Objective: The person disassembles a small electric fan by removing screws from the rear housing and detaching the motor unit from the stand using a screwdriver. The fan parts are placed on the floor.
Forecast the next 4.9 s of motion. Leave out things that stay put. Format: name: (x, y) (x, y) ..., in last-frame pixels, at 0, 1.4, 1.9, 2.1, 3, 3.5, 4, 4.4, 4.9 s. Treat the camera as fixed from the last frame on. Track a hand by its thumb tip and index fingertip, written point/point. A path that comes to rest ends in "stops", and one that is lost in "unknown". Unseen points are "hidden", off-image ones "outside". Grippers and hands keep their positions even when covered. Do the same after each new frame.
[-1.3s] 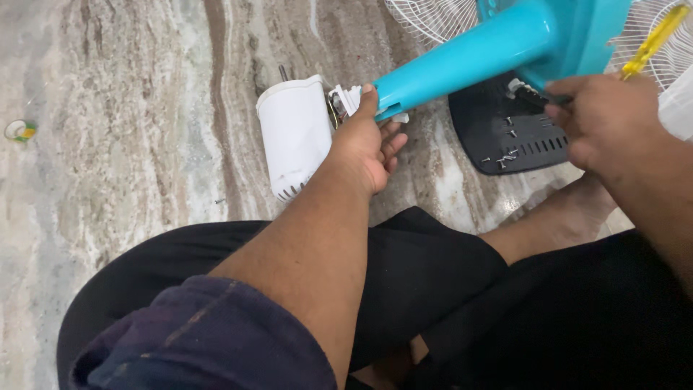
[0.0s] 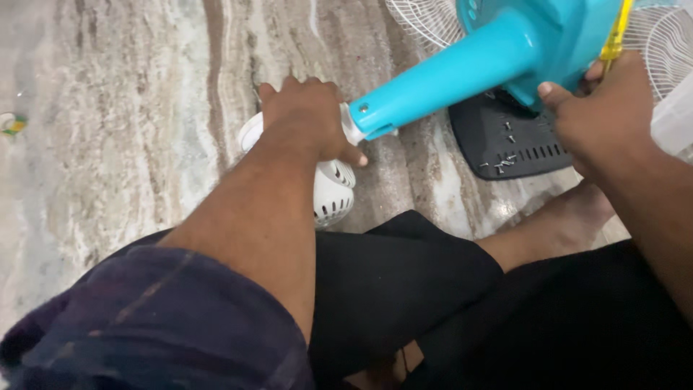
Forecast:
teal fan stand with white motor housing: (433, 85) (310, 69) (310, 79) (305, 75) (332, 99) (369, 106) (350, 122) (343, 128) (345, 131)
yellow screwdriver: (614, 43) (563, 50) (511, 79) (503, 87) (531, 54) (492, 64) (371, 89) (361, 93) (358, 93)
left hand: (357, 170)/(332, 112) (312, 135)/(258, 132) (315, 134)/(271, 134) (309, 132)/(267, 126) (288, 159)/(247, 133) (313, 164)/(279, 123) (311, 169)/(288, 120) stops
right hand: (545, 89)/(590, 77) (568, 63)/(545, 97) (523, 85)/(504, 121) (520, 95)/(503, 126) (544, 65)/(522, 97) (484, 83)/(470, 89) (358, 107)/(387, 38) (347, 104)/(364, 76) (340, 103)/(358, 76)

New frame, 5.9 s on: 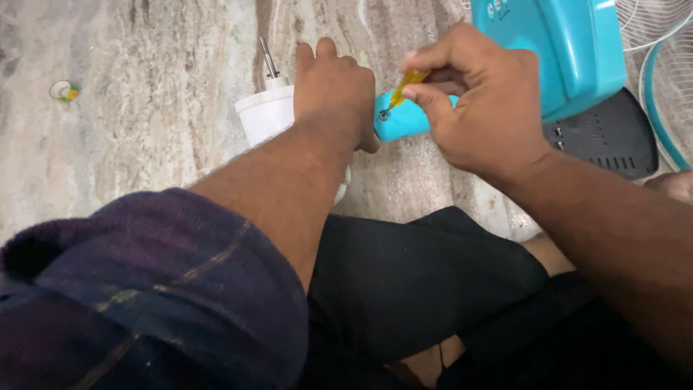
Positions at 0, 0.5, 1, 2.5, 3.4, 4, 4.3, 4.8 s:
teal fan stand with white motor housing: (412, 119) (413, 112) (405, 93) (421, 62) (415, 66) (416, 65) (413, 61) (420, 59)
yellow screwdriver: (407, 85) (396, 79) (381, 54) (575, 79) (570, 84) (571, 83) (572, 74) (583, 73)
left hand: (365, 149)/(350, 97) (364, 151)/(343, 105) (361, 143)/(345, 102) (321, 79)/(358, 99) (327, 78)/(362, 92) (360, 111)/(363, 103) (380, 112)/(380, 97) (385, 114)/(386, 100)
right hand: (405, 83)/(413, 67) (396, 57)/(407, 37) (392, 37)/(391, 9) (540, 67)/(554, 44) (538, 73)/(554, 50) (541, 74)/(559, 50) (541, 66)/(561, 42) (546, 67)/(557, 50)

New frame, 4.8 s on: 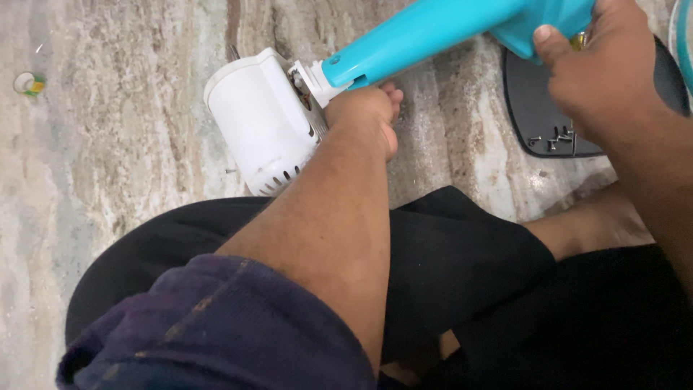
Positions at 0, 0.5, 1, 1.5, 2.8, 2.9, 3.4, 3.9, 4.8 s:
teal fan stand with white motor housing: (406, 37) (416, 42) (411, 43) (410, 44) (381, 15) (379, 17) (406, 38) (418, 41) (396, 27)
yellow screwdriver: (579, 42) (581, 42) (584, 39) (579, 46) (602, 3) outside (604, 49) (472, 148) (493, 152)
white wing knob screw: hidden hidden hidden hidden (353, 75) (362, 72) (370, 92) (376, 94) (361, 83)
left hand: (374, 97)/(375, 82) (379, 104)/(373, 85) (373, 99)/(372, 88) (370, 95)/(370, 86) (355, 76)/(353, 75) (366, 82)/(362, 81) (339, 83)/(307, 38) (352, 117)/(339, 62) (292, 100)/(263, 107)
right hand: (540, 38)/(552, 18) (534, 42)/(559, 16) (535, 40)/(563, 25) (531, 51)/(552, 39) outside outside (562, 41)/(596, 21) (451, 163)/(453, 134) (557, 34)/(571, 28)

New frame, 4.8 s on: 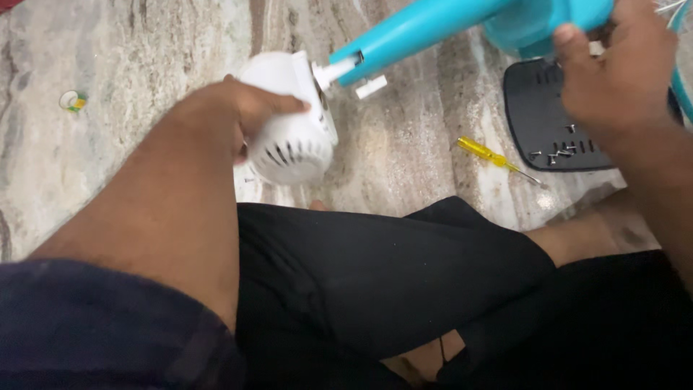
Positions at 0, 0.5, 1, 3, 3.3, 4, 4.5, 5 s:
teal fan stand with white motor housing: (406, 32) (405, 15) (413, 9) (476, 54) (495, 30) (504, 21) (508, 21) (510, 18)
white wing knob screw: (371, 87) (367, 41) (370, 38) (430, 75) (434, 75) (440, 80) (443, 82) (445, 83)
left hand: (305, 103)/(277, 110) (301, 63)/(237, 14) (307, 74)/outside (355, 107)/(274, 79) (355, 128)/(286, 61) (375, 112)/(285, 79) (374, 112)/(310, 118) (372, 111)/(313, 122)
right hand: (567, 39)/(582, 33) outside/(576, 21) outside/(592, 39) unknown

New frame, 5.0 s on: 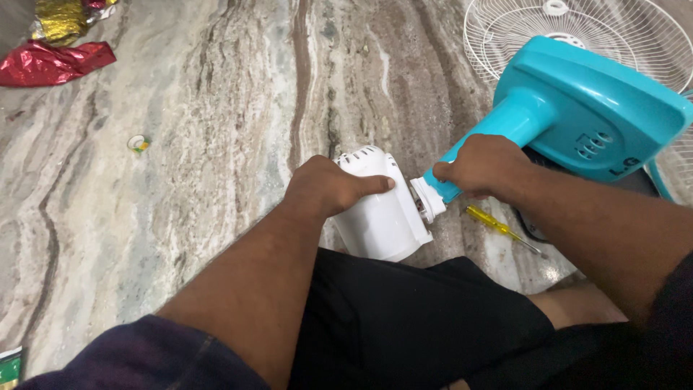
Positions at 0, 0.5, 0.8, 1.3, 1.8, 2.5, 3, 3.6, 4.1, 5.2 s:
teal fan stand with white motor housing: (504, 125) (504, 139) (500, 136) (507, 122) (500, 131) (504, 132) (507, 130) (513, 122) (510, 126) (512, 117)
right hand: (438, 175)/(467, 192) (439, 172)/(466, 193) (441, 179)/(462, 183) (453, 164)/(464, 157) (447, 174)/(459, 163) (457, 184)/(447, 178) (465, 177)/(454, 179) (476, 170)/(468, 170) (467, 181)/(456, 177) (459, 163)/(464, 146)

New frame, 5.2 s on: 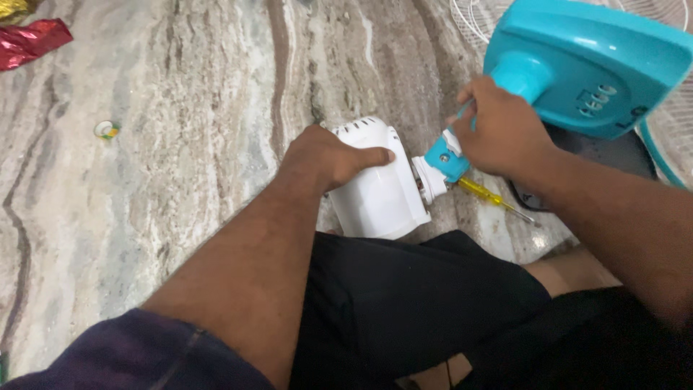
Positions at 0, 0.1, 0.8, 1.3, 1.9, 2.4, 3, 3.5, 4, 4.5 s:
teal fan stand with white motor housing: (509, 82) (501, 94) (511, 80) (499, 93) (503, 77) (490, 113) (492, 112) (491, 96) (465, 80) (426, 68)
white wing knob screw: (452, 141) (453, 142) (454, 144) (454, 152) (460, 128) (558, 163) (528, 184) stops
left hand: (390, 159)/(333, 159) (390, 160)/(334, 158) (390, 160)/(335, 161) (389, 160)/(334, 161) (388, 159)/(334, 161) (387, 158)/(335, 159) (386, 162)/(315, 113) (389, 152)/(342, 53) (350, 126)/(279, 58) (320, 130)/(222, 94)
right hand: (454, 134)/(459, 116) (445, 153)/(453, 129) (461, 135)/(463, 115) (462, 153)/(452, 153) (468, 136)/(457, 139) (545, 168)/(555, 159) (587, 113)/(621, 91) (608, 107)/(638, 102) (575, 130)/(594, 135) (531, 157)/(540, 156)

